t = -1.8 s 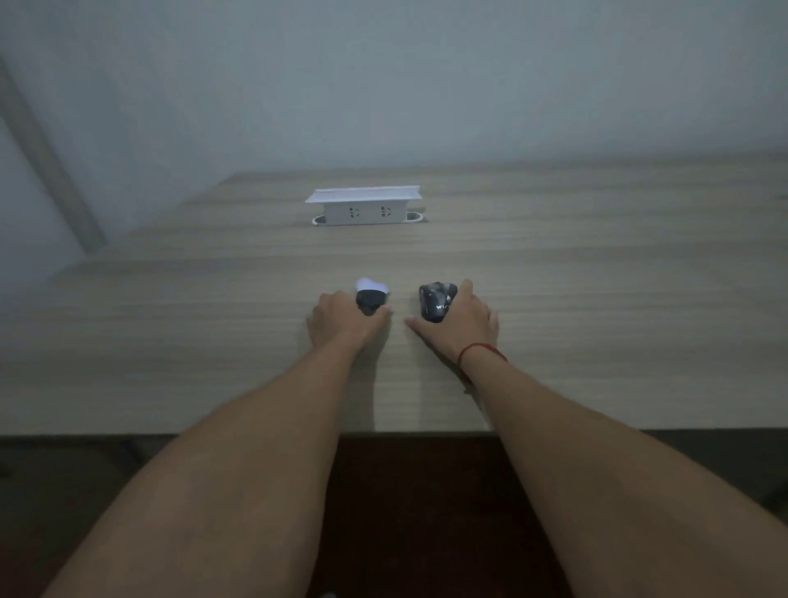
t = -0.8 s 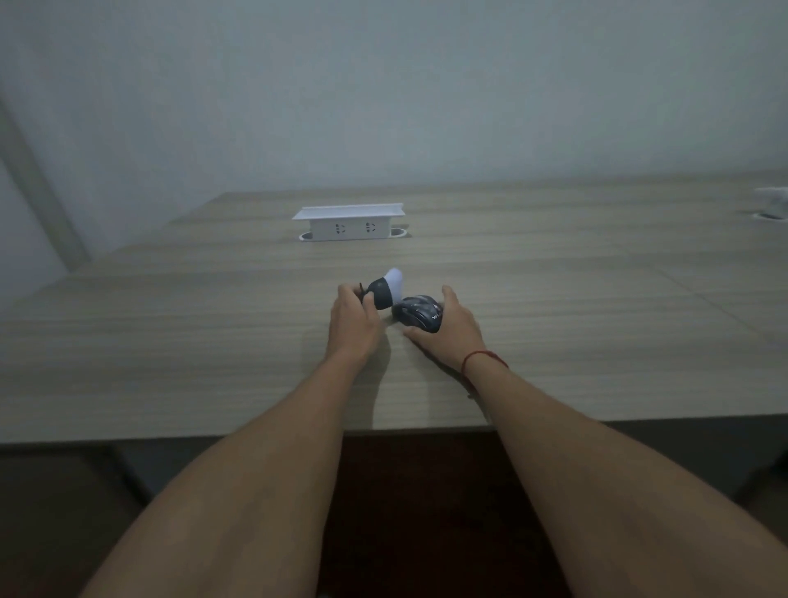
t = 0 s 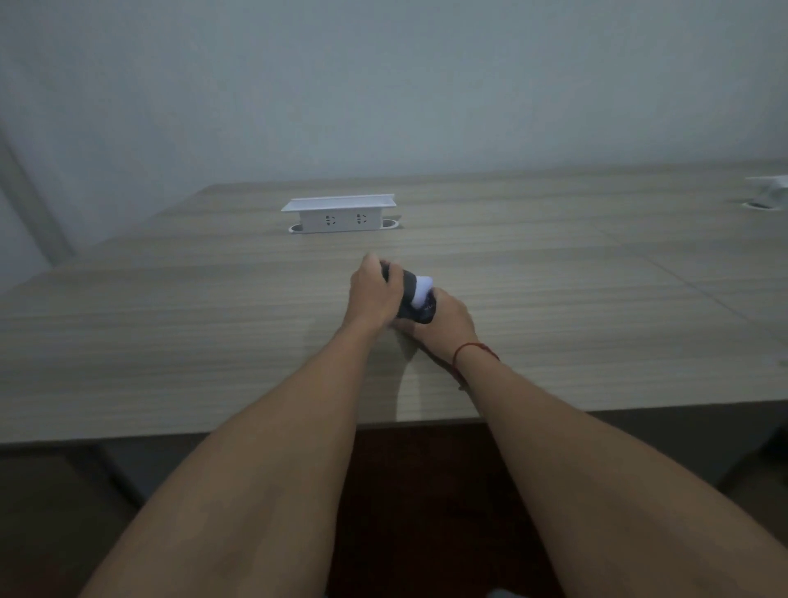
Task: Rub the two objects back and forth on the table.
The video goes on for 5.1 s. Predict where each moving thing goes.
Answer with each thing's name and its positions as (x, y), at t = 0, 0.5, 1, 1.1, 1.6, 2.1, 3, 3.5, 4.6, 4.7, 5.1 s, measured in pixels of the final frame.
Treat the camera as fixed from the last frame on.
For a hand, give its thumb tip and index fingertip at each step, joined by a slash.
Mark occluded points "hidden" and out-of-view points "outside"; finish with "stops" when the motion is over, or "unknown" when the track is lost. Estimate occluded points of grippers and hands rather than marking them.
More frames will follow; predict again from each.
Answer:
black brush with white bristles: (408, 285) (418, 294) (377, 294) (390, 294) (393, 298) (391, 304) (385, 319) (381, 313) (359, 287) (380, 289) (395, 284)
black computer mouse: (421, 309) (427, 310) (414, 304) (418, 305) (420, 305) (418, 308) (404, 302) (408, 305) (403, 310) (410, 311) (412, 312)
left hand: (392, 259)/(385, 268) (399, 269)/(392, 278) (358, 265)/(352, 277) (373, 266)/(367, 276) (376, 271)/(370, 282) (374, 282)/(370, 291) (367, 306)/(368, 315) (360, 293)/(362, 304) (336, 266)/(337, 279) (358, 269)/(358, 280) (374, 261)/(373, 271)
right hand: (387, 325)/(411, 312) (397, 328)/(434, 292) (401, 325)/(422, 296) (397, 324)/(413, 305) (399, 322)/(414, 308) (423, 292)/(419, 309) (419, 292)/(416, 307) (419, 294)/(416, 308) (399, 326)/(411, 300) (393, 327)/(405, 310) (392, 326)/(406, 310)

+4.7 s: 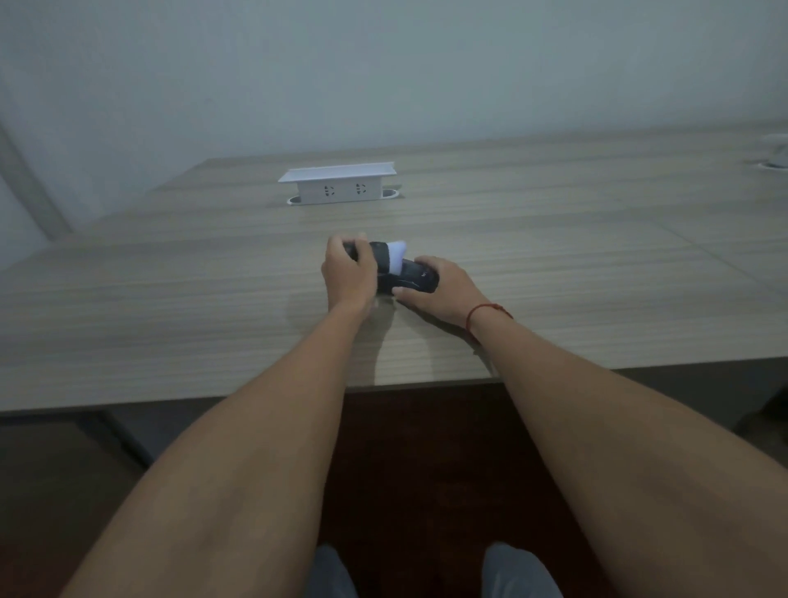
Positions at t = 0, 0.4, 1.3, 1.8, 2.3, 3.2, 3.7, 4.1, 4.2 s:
black brush with white bristles: (380, 255) (396, 250) (384, 256) (368, 262) (375, 263) (375, 275) (376, 267) (375, 258) (386, 260)
left hand: (357, 234)/(358, 247) (374, 227)/(373, 237) (356, 236)/(353, 246) (343, 241)/(340, 253) (349, 241)/(351, 255) (348, 245)/(351, 262) (344, 242)/(350, 257) (344, 242)/(346, 254) (356, 239)/(359, 253)
right hand: (394, 293)/(407, 276) (393, 292)/(407, 276) (400, 294)/(419, 263) (411, 268)/(435, 251) (411, 260)/(432, 259) (419, 259)/(421, 257) (412, 263)/(422, 258) (418, 274)/(425, 267) (413, 270)/(420, 265)

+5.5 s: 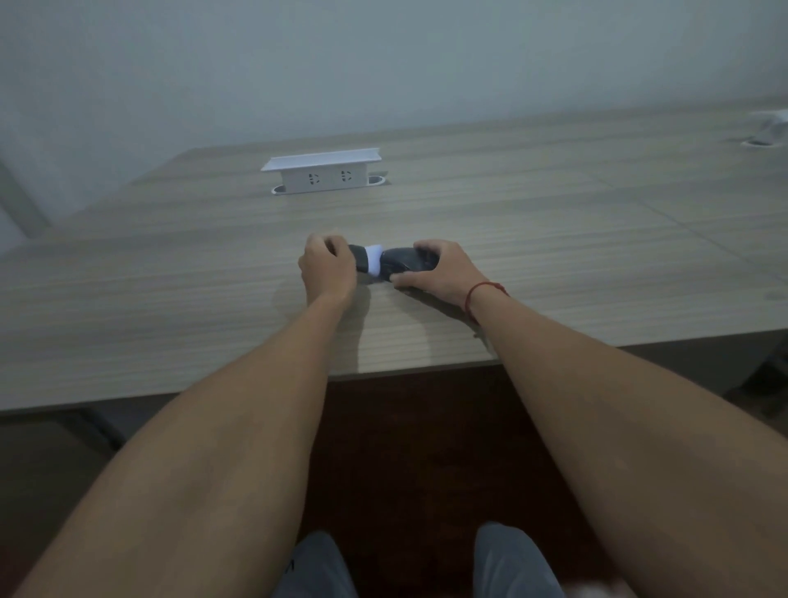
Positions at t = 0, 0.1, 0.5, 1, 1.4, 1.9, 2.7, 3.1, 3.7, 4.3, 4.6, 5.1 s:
black brush with white bristles: (361, 258) (365, 259) (367, 249) (372, 248) (353, 261) (377, 282) (367, 272) (376, 274) (375, 269) (368, 245) (367, 235) (355, 241)
black computer mouse: (409, 263) (408, 265) (408, 266) (404, 267) (404, 265) (400, 264) (403, 265) (404, 263) (405, 264) (405, 264) (400, 266) (391, 265)
left hand: (332, 232)/(337, 251) (344, 234)/(341, 250) (341, 233)/(341, 240) (348, 225)/(342, 237) (324, 240)/(319, 249) (364, 255)/(359, 270) (346, 253)/(349, 267) (361, 248)/(366, 266) (356, 246)/(357, 262) (340, 220)/(339, 228) (338, 208)/(339, 217) (323, 222)/(325, 228)
right hand: (390, 280)/(414, 248) (395, 260)/(416, 247) (393, 268)/(409, 250) (391, 268)/(409, 247) (391, 263)/(412, 246) (408, 251)/(411, 272) (405, 249)/(408, 255) (404, 249)/(408, 253) (405, 249)/(408, 253) (387, 286)/(418, 247) (401, 288)/(411, 248) (386, 253)/(414, 252)

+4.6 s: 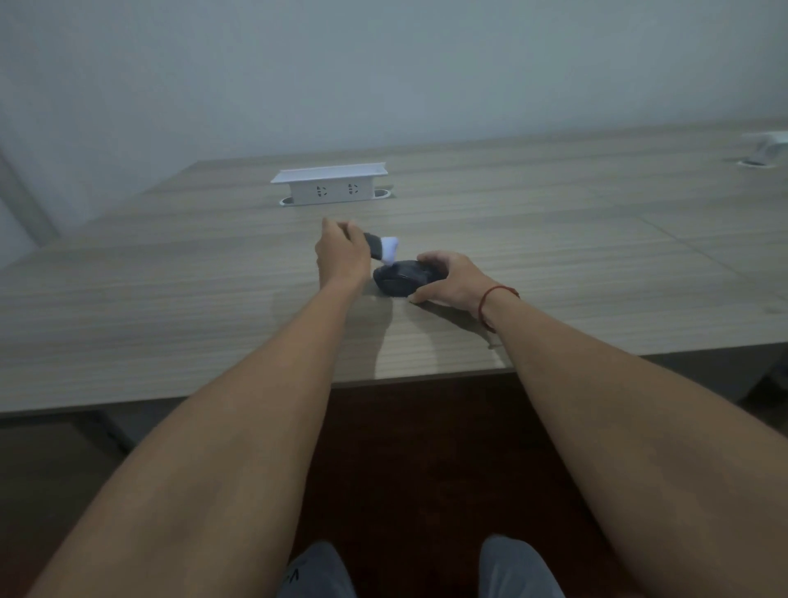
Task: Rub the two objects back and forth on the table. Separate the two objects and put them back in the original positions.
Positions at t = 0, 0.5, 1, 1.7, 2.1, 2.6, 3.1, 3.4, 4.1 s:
black brush with white bristles: (376, 247) (364, 253) (373, 261) (366, 252) (388, 247) (360, 249) (363, 274) (352, 267) (360, 275)
black computer mouse: (408, 277) (398, 276) (402, 283) (404, 283) (404, 286) (390, 287) (404, 274) (408, 273) (423, 267)
left hand: (349, 221)/(349, 229) (334, 234)/(335, 239) (346, 239)/(349, 248) (341, 229)/(341, 237) (369, 222)/(365, 229) (334, 227)/(330, 236) (347, 252)/(341, 262) (366, 271)/(344, 278) (351, 265)/(341, 283)
right hand: (408, 299)/(417, 260) (394, 264)/(420, 264) (396, 269)/(430, 260) (395, 283)/(431, 252) (396, 288)/(426, 252) (378, 279)/(415, 256) (402, 265)/(412, 280) (400, 266)/(416, 279) (417, 261)/(432, 272)

